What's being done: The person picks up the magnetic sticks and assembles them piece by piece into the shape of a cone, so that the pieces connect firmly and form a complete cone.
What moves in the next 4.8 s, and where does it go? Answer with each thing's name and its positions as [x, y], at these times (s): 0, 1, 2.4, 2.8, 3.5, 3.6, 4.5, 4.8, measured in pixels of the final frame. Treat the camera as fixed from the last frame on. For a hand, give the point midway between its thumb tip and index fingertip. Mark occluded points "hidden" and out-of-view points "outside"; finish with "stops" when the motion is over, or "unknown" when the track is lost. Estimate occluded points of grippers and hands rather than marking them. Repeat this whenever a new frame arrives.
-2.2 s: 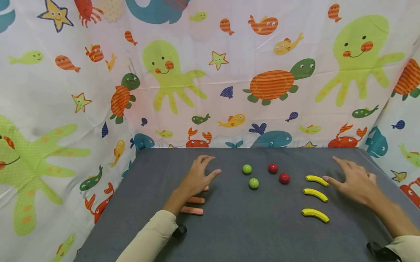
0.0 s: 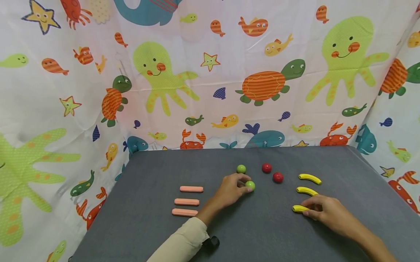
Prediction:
green magnetic ball: [250, 186] [254, 200] [257, 203] [257, 202] [265, 208] [266, 208] [270, 217] [270, 217]
curved yellow magnetic stick: [305, 210] [275, 205] [274, 210] [269, 218] [261, 222] stops
left hand: [252, 184] [257, 198] [255, 202] [253, 210] [258, 221] [258, 221] [263, 221] [263, 222]
right hand: [301, 209] [272, 204] [262, 202] [256, 201] [261, 206] [262, 207] [270, 207] [280, 193]

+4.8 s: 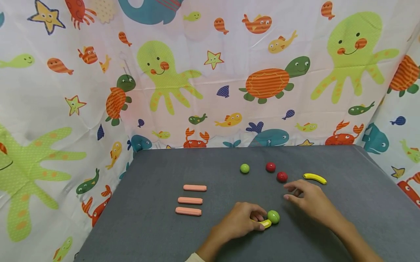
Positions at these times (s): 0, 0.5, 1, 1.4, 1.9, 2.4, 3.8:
curved yellow magnetic stick: [314, 191] [314, 191] [314, 191] [311, 191] [312, 192] [304, 192] [277, 200]
right hand: [284, 193] [299, 183] [307, 188] [309, 189] [310, 192] [301, 191] [274, 196]

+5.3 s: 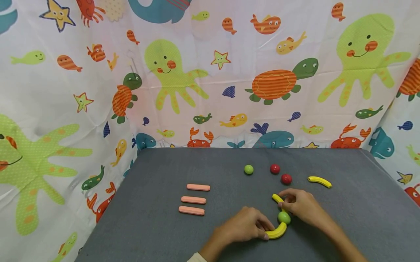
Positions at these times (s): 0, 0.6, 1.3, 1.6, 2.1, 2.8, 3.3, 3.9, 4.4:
curved yellow magnetic stick: [278, 232] [284, 235] stops
left hand: [272, 234] [279, 239] [281, 238] [272, 216] [255, 174] [251, 167] [254, 169] [253, 171] [257, 176]

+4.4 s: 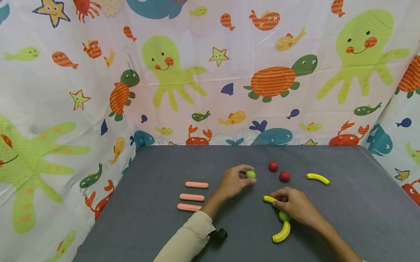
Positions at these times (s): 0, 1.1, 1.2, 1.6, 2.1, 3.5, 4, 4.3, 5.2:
green magnetic ball: [285, 215] [284, 216] [284, 216] [284, 216] [284, 215] [285, 218] [283, 225] [276, 225] [262, 221]
green magnetic ball: [250, 175] [257, 193] [257, 194] [259, 196] [259, 196] [263, 195] [273, 196] [277, 198] [282, 205]
curved yellow magnetic stick: [283, 234] [281, 234] [280, 234] [280, 234] [281, 233] [280, 233] [269, 231] [261, 226] [251, 211]
curved yellow magnetic stick: [274, 201] [275, 199] [275, 199] [274, 200] [274, 199] [280, 207] [286, 210] [285, 214] [278, 222]
left hand: [255, 174] [261, 192] [261, 193] [262, 195] [260, 193] [276, 234] [264, 228] [259, 220] [251, 200]
right hand: [271, 200] [272, 198] [272, 198] [271, 199] [270, 198] [259, 190] [269, 191] [273, 194] [280, 203]

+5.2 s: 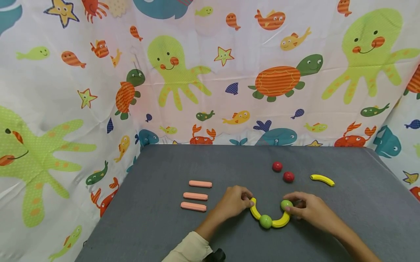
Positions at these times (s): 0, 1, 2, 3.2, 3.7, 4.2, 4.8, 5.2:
green magnetic ball: [266, 221] [256, 217] [252, 214] hidden hidden hidden hidden hidden
green magnetic ball: [286, 206] [286, 216] [282, 219] [282, 219] [282, 220] [283, 221] [281, 220] [279, 217]
curved yellow magnetic stick: [254, 210] [252, 202] [250, 198] [250, 200] [250, 200] [250, 200] [250, 200] [247, 199]
curved yellow magnetic stick: [282, 222] [273, 226] [267, 225] hidden hidden hidden hidden hidden
curved yellow magnetic stick: [323, 178] [323, 178] [323, 178] [323, 178] [322, 178] [318, 188] [313, 189] [300, 191]
left hand: [254, 200] [255, 196] [265, 194] [287, 217] [286, 217] [286, 219] [285, 218] [282, 215]
right hand: [284, 203] [284, 213] [285, 201] [312, 175] [316, 178] [317, 184] [310, 187] [298, 187]

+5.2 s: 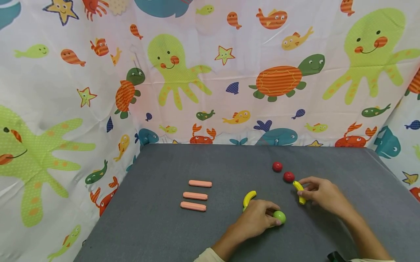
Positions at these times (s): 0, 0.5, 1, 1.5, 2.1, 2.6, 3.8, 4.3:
green magnetic ball: hidden hidden hidden hidden hidden [253, 213] [259, 219] [259, 219]
green magnetic ball: [279, 217] [278, 216] [277, 216] [277, 217] [277, 215] [283, 216] [289, 216] [289, 216]
curved yellow magnetic stick: [247, 199] [247, 198] [246, 198] [246, 198] [249, 198] [251, 198] [254, 205] [254, 205]
curved yellow magnetic stick: [301, 191] [289, 197] [284, 202] [284, 202] [284, 202] [285, 201] [281, 201] [282, 201]
left hand: [282, 216] [282, 214] [281, 215] [280, 214] [266, 193] [256, 194] [258, 198] [259, 196]
right hand: [298, 187] [286, 193] [281, 197] [281, 197] [280, 196] [283, 198] [278, 197] [279, 197]

